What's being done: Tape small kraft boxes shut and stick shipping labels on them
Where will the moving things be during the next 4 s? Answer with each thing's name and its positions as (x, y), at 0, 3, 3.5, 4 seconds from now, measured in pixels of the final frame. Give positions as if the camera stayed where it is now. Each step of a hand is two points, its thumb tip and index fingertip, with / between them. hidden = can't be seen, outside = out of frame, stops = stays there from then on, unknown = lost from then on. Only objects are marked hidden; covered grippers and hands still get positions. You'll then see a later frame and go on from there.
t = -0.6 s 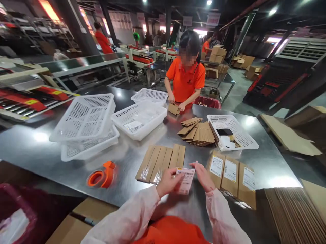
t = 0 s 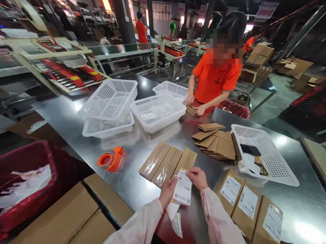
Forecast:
strip of shipping labels: (181, 190) hidden (130, 213) (141, 197)
right hand: (187, 171)/(187, 174) (173, 154)/(175, 152) (140, 175)/(136, 180) (144, 196)/(145, 196)

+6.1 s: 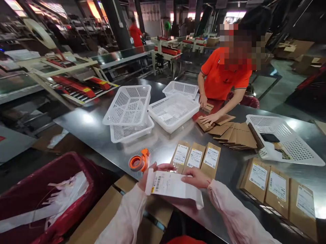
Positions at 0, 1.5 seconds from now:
strip of shipping labels: (172, 186) (146, 194)
left hand: (163, 164)/(173, 172) (146, 199)/(148, 200)
right hand: (181, 179)/(185, 183) (144, 179)/(147, 161)

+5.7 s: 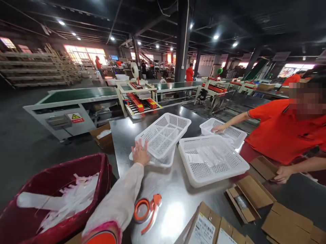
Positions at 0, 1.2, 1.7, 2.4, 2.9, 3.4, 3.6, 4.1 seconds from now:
orange tape dispenser: (148, 211) (148, 211) (148, 211) (148, 211) (151, 234) outside outside outside
bunch of taped kraft boxes: (219, 232) outside (177, 208) (140, 164) stops
small kraft box: (242, 204) (242, 204) (242, 204) (242, 204) (235, 206) outside outside outside
left hand: (150, 154)/(149, 147) outside/(190, 233) unknown

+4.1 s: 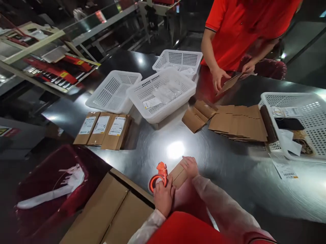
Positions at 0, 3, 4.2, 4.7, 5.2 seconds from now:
orange tape dispenser: (159, 178) (144, 231) hidden hidden (145, 212)
small kraft box: (178, 174) (146, 211) (147, 204) (118, 148) (118, 148)
left hand: (172, 186)/(170, 176) (144, 243)/(147, 223) unknown
right hand: (181, 161)/(180, 156) (165, 204)/(153, 186) (172, 187)/(162, 176) (159, 133)/(154, 121) (171, 173)/(167, 173)

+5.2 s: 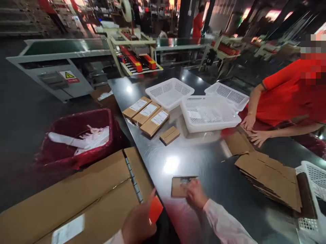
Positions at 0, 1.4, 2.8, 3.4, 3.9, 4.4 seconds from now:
orange tape dispenser: (154, 209) (158, 213) (168, 205) (142, 219) (169, 197) (173, 192)
small kraft box: (182, 187) (173, 196) (171, 192) (166, 199) (185, 187) (180, 190)
left hand: (148, 223)/(159, 192) (149, 231)/(160, 210) (165, 220)/(172, 203) (133, 241)/(145, 217) (160, 213)/(171, 194) (170, 207)/(177, 191)
right hand: (186, 186)/(181, 184) (178, 188)/(176, 183) (178, 209)/(171, 184) (176, 202)/(167, 186) (180, 204)/(186, 173) (177, 202)/(173, 176)

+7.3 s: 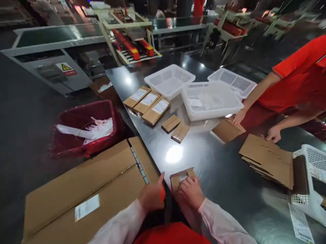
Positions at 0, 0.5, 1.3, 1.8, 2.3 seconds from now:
orange tape dispenser: (162, 193) (164, 194) (166, 195) (153, 192) (162, 186)
small kraft box: (182, 181) (187, 197) (176, 184) (174, 178) (176, 175)
right hand: (178, 191)/(179, 189) (187, 193)/(197, 183) (185, 169)/(185, 169) (184, 166)/(183, 164) (183, 166)/(183, 163)

